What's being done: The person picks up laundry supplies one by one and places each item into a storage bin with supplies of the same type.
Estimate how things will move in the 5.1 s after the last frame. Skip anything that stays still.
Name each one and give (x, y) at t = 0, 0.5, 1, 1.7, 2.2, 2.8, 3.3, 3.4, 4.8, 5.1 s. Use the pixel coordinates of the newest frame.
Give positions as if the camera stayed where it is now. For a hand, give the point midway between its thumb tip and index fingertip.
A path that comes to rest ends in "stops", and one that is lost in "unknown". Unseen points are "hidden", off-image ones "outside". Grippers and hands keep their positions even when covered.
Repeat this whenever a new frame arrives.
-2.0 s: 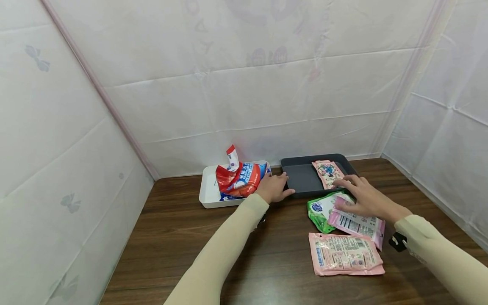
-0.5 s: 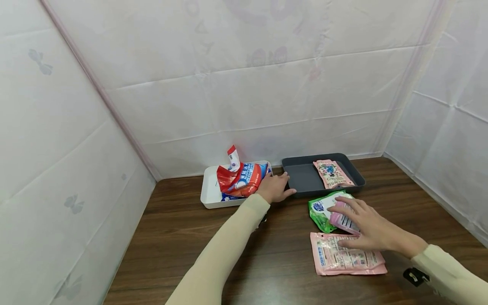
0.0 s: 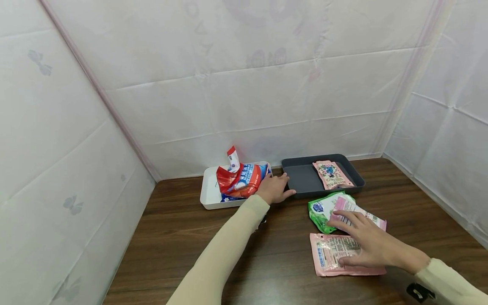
right hand: (327, 241) (330, 252) (333, 256) (333, 257) unknown

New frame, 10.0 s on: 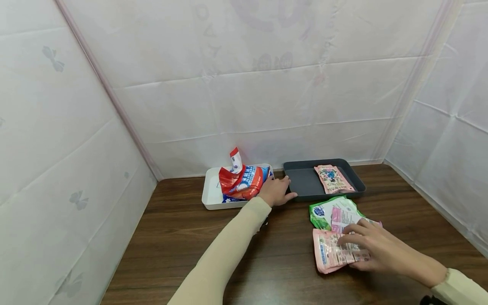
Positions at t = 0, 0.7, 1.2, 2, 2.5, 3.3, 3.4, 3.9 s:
light pink detergent pouch: (348, 247) (346, 237) (346, 226) (342, 216) (340, 207) (336, 192) (335, 191) (328, 184)
right hand: (338, 257) (337, 246) (337, 236) (335, 224) (332, 215) (328, 201) (327, 200) (324, 193)

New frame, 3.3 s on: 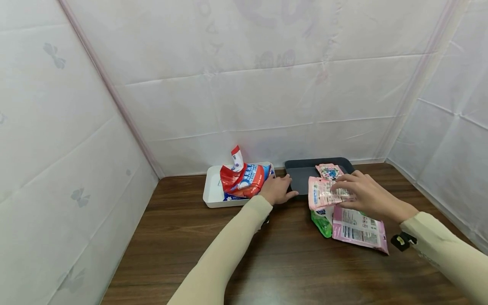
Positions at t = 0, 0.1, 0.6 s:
light pink detergent pouch: (337, 191) (336, 190) (329, 183)

